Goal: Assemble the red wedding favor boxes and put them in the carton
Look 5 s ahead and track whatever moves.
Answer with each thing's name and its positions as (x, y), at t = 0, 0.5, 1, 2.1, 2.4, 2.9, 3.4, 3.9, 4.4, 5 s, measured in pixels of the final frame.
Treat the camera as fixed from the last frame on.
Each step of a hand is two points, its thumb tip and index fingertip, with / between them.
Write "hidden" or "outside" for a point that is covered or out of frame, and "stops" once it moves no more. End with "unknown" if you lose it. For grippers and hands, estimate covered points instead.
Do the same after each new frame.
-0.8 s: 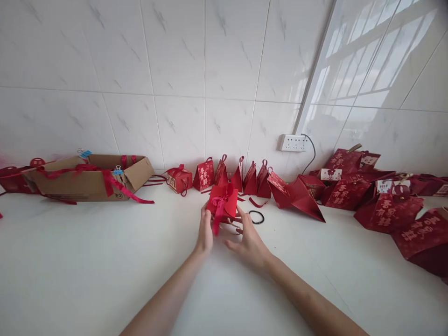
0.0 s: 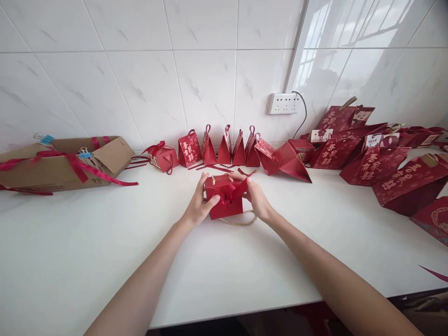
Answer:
red favor box with bow and gold rope handle: (224, 196) (225, 197) (222, 196) (219, 191) (217, 191) (215, 191) (216, 192) (217, 193) (216, 192) (218, 188)
left hand: (220, 195)/(208, 173) (223, 193)/(210, 174) (214, 188)/(210, 174) (225, 198)/(209, 171) (218, 187)/(209, 176) (216, 186)/(205, 179) (216, 185)/(204, 179) (217, 188)/(205, 178) (216, 185)/(205, 177) (206, 184)/(204, 177)
right hand: (247, 176)/(228, 177) (234, 187)/(232, 184) (232, 184)/(243, 189) (232, 185)/(240, 196) (226, 193)/(236, 196) (226, 202)/(235, 211) (220, 222)/(224, 229) (227, 217)/(239, 226) (229, 188)/(233, 196) (232, 182)/(234, 193)

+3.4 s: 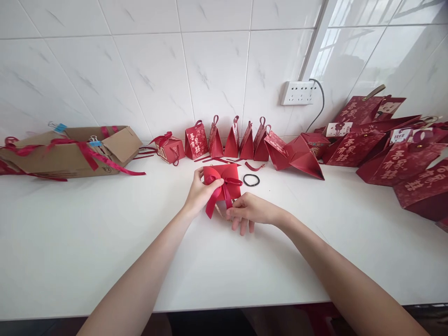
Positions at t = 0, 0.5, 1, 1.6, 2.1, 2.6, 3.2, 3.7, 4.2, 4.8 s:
left hand: (223, 177)/(210, 170) (224, 180)/(211, 169) (223, 177)/(212, 168) (212, 176)/(210, 168) (211, 173)/(212, 172) (213, 178)/(212, 174) (213, 178)/(213, 177) (211, 176)/(210, 178) (211, 178)/(210, 186) (207, 183)/(211, 183)
right hand: (226, 214)/(230, 222) (233, 210)/(245, 219) (236, 181)/(240, 189) (240, 175)/(241, 186) (238, 176)/(240, 186) (238, 176)/(240, 186) (239, 176)/(241, 187) (238, 177)/(240, 187) stops

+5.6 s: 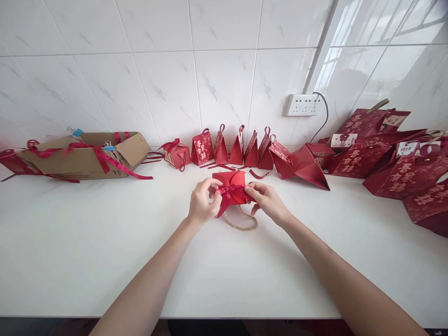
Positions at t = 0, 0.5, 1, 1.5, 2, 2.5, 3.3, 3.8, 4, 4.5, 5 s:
left hand: (217, 193)/(222, 188) (219, 184)/(221, 185) (218, 186)/(219, 184) (222, 187)/(223, 189) (223, 183)/(222, 190) (227, 180)/(216, 195) (220, 180)/(216, 187) (219, 181)/(217, 178) (217, 181)/(217, 178) (216, 185)/(217, 183) (215, 184)/(215, 183)
right hand: (243, 186)/(245, 196) (243, 186)/(245, 197) (243, 186)/(246, 196) (244, 186)/(246, 196) (242, 186)/(247, 197) (245, 183)/(247, 197) (246, 181)/(246, 191) (248, 178)/(248, 190) (249, 180)/(247, 189) (241, 193)/(244, 175) (239, 210)/(245, 168)

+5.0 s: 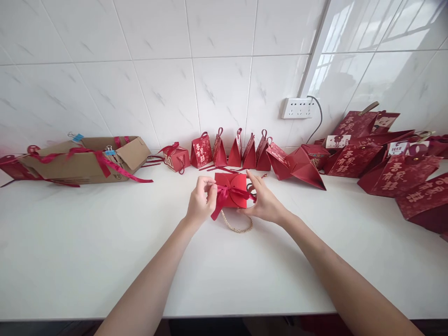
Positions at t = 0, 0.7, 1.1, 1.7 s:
red favor box with bow and gold rope handle: (232, 190) (230, 184) (232, 185) (251, 183)
left hand: (215, 185)/(214, 185) (241, 205)/(248, 210) (213, 180)/(214, 173) (221, 186)/(228, 175)
right hand: (238, 210)/(243, 169) (236, 205)/(247, 171) (235, 204)/(247, 170) (257, 176)/(241, 189)

